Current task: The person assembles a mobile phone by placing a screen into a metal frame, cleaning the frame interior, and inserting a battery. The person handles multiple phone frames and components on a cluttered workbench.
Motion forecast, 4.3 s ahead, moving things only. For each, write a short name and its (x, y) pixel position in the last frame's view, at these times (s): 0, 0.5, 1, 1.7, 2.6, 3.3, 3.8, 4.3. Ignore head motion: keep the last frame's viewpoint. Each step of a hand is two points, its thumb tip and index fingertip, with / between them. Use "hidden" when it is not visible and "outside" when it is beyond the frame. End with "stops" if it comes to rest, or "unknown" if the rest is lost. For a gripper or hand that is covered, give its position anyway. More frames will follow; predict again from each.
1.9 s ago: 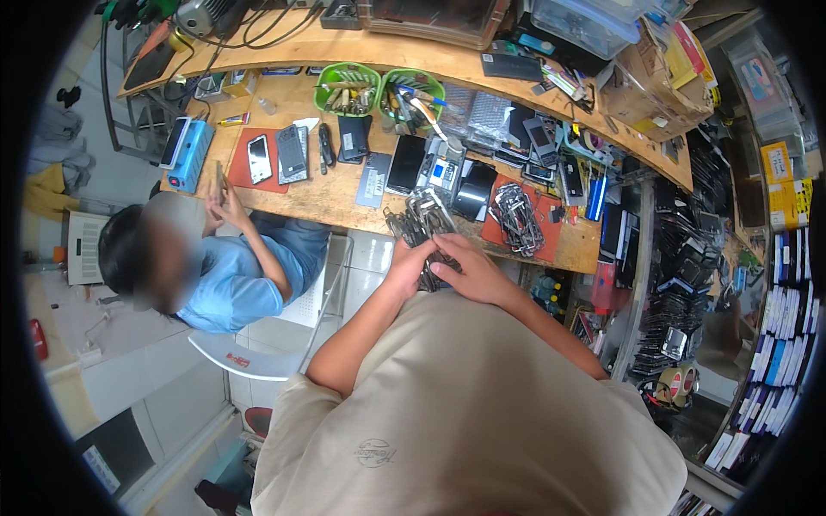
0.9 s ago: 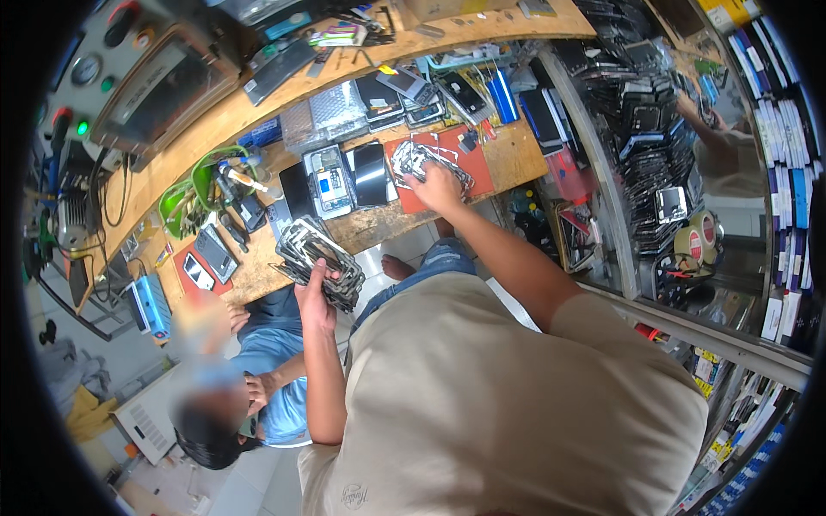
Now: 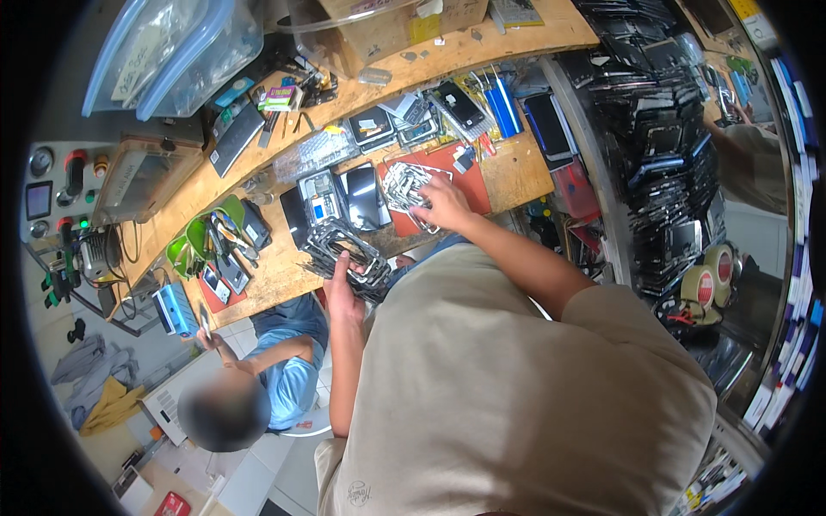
bundle of dark metal phone frames: (346, 255) (368, 247) (362, 234) (344, 232) (350, 225) (357, 280) (369, 289) (378, 285)
left hand: (346, 252)/(344, 257) (366, 245)/(369, 250) (360, 232)/(361, 230) (338, 237)/(337, 220) (366, 257)/(352, 232) (342, 277)/(349, 282) (357, 288)/(364, 291) (372, 281)/(375, 283)
right hand: (415, 206)/(422, 195) (429, 208)/(425, 201) (449, 167)/(437, 170) (444, 191)/(432, 202) (434, 207)/(426, 211) (438, 204)/(443, 195) (429, 205)/(437, 182) (432, 228)/(432, 209)

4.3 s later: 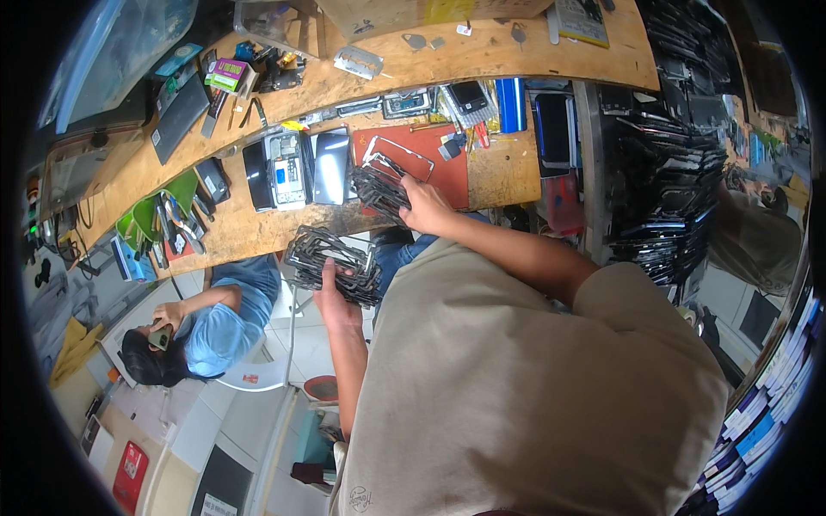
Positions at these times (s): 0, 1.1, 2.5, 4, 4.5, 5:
bundle of dark metal phone frames: (333, 264) (358, 244) (336, 255) (342, 269) stops
bundle of silver phone frames: (382, 191) (347, 226) hidden hidden hidden hidden
thin dark phone frames: hidden (393, 181) (393, 176) (401, 151) (396, 150) (451, 165)
left hand: (327, 260)/(330, 262) (345, 255)/(340, 238) (331, 263)/(330, 252) (336, 274)/(336, 266) stops
right hand: (400, 209)/(405, 188) (364, 241)/(358, 229) (407, 166)/(411, 166) (446, 146)/(443, 137) (415, 149)/(417, 132) (478, 165)/(476, 157)

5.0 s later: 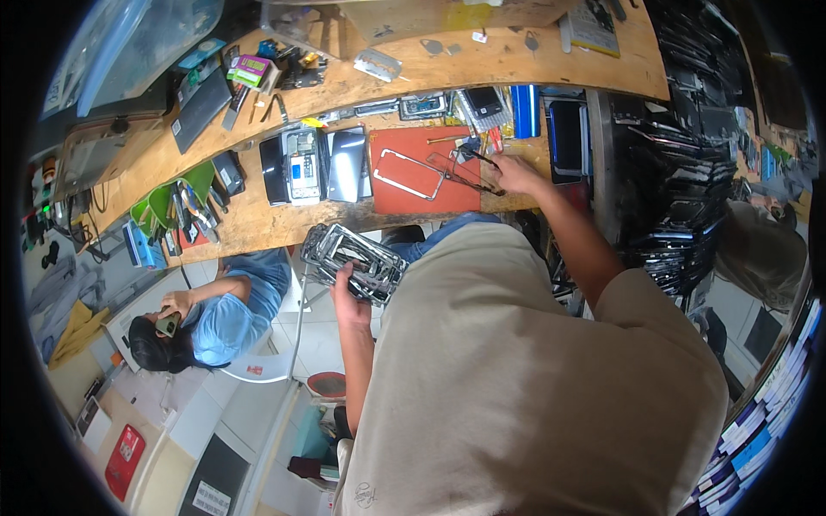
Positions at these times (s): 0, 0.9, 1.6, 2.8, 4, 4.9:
bundle of dark metal phone frames: (354, 263) (355, 259) (327, 237) (343, 243) (330, 242) (340, 215)
thin dark phone frames: (465, 168) (456, 160) (444, 210) (466, 184) (398, 241) hidden
left hand: (347, 265)/(351, 260) (349, 263)/(354, 258) (335, 251)/(324, 234) (360, 268)/(341, 232) (299, 296)/(335, 229) (356, 241)/(352, 218)
right hand: (491, 169)/(490, 161) (474, 164)/(477, 163) (469, 222)/(477, 223) (457, 182)/(445, 193) (380, 251)/(375, 243) (403, 292)/(392, 220)

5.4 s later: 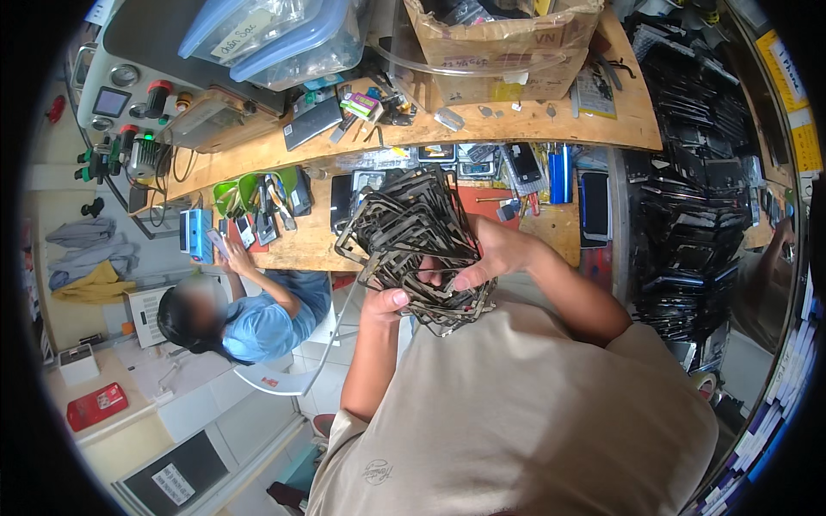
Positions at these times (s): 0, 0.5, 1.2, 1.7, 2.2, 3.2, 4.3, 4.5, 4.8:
bundle of dark metal phone frames: (416, 245) (426, 245) (596, 335) hidden hidden hidden hidden hidden hidden
single white phone frame: (459, 224) (459, 224) (459, 224) (459, 224) (495, 244) (532, 271) hidden hidden hidden
left hand: (400, 296)/(419, 249) (393, 282)/(427, 238) (446, 189)/(453, 191) (452, 223)/(465, 199) (485, 265)/(491, 232) (508, 281)/(524, 249) (405, 515)/outside (361, 497)/outside (326, 489)/(365, 499)
right hand: (457, 293)/(424, 260) (460, 291)/(426, 250) (568, 366)/(595, 347) unknown

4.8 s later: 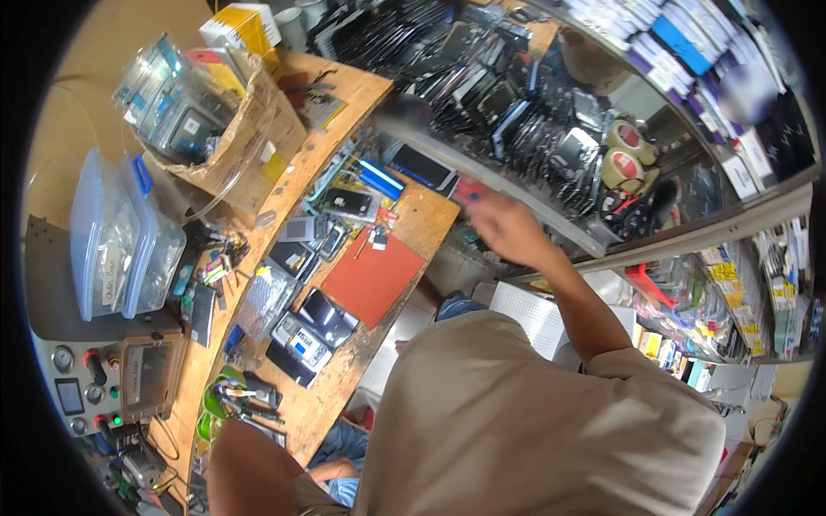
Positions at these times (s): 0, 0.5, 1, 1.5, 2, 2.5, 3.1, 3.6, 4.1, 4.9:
left hand: (434, 492)/(449, 454) (419, 387)/(420, 395) (467, 360)/(468, 357) (489, 322)/(488, 327) (453, 314)/(450, 316) (410, 314)/(407, 313) (413, 259)/(408, 257) (417, 314)/(405, 312) (410, 301)/(399, 295) (398, 306)/(390, 302)
right hand: (474, 221)/(470, 214) (464, 320)/(470, 313) (435, 293)/(436, 287) (404, 258)/(401, 256) (396, 257)/(397, 256) (389, 271)/(389, 266) (387, 256)/(385, 251) (373, 247)/(363, 242) (317, 209)/(315, 210) (258, 171)/(262, 170)

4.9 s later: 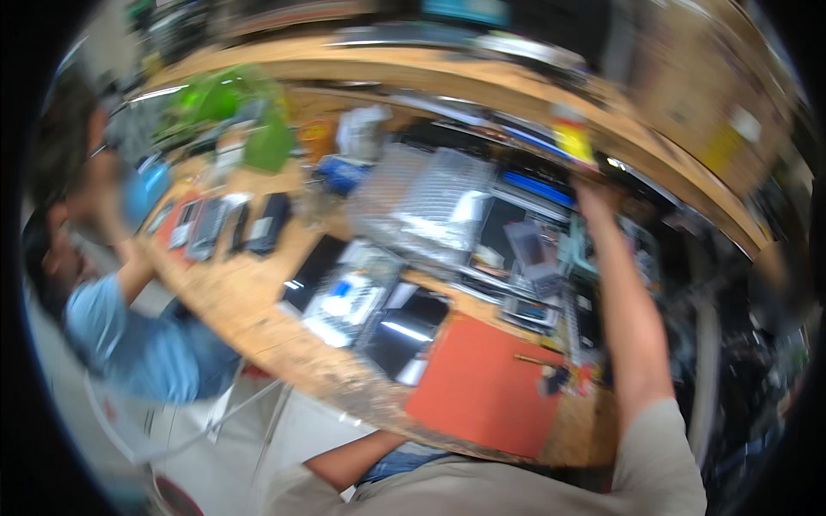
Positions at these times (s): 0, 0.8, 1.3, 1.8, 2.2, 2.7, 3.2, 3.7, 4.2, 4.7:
black phone screen: hidden hidden (539, 317) (513, 388) (500, 409) (495, 409) (480, 409) (506, 385) (526, 392) (531, 398)
left hand: (429, 413)/(431, 401) (446, 410)/(444, 400) (495, 496)/(496, 492) (469, 361)/(467, 351) (459, 376)/(458, 372) (457, 376)/(457, 370) (444, 371)/(447, 366) (503, 353)/(514, 364) (512, 364)/(527, 366) (516, 382)/(537, 379)
right hand: (574, 176)/(575, 183) (622, 209)/(618, 205) (573, 359)/(569, 341) (527, 426)/(527, 410) (503, 430)/(508, 429) (499, 430)/(506, 427) (492, 435)/(499, 424) (496, 412)/(502, 406) (563, 372)/(564, 365) (545, 405)/(558, 397)

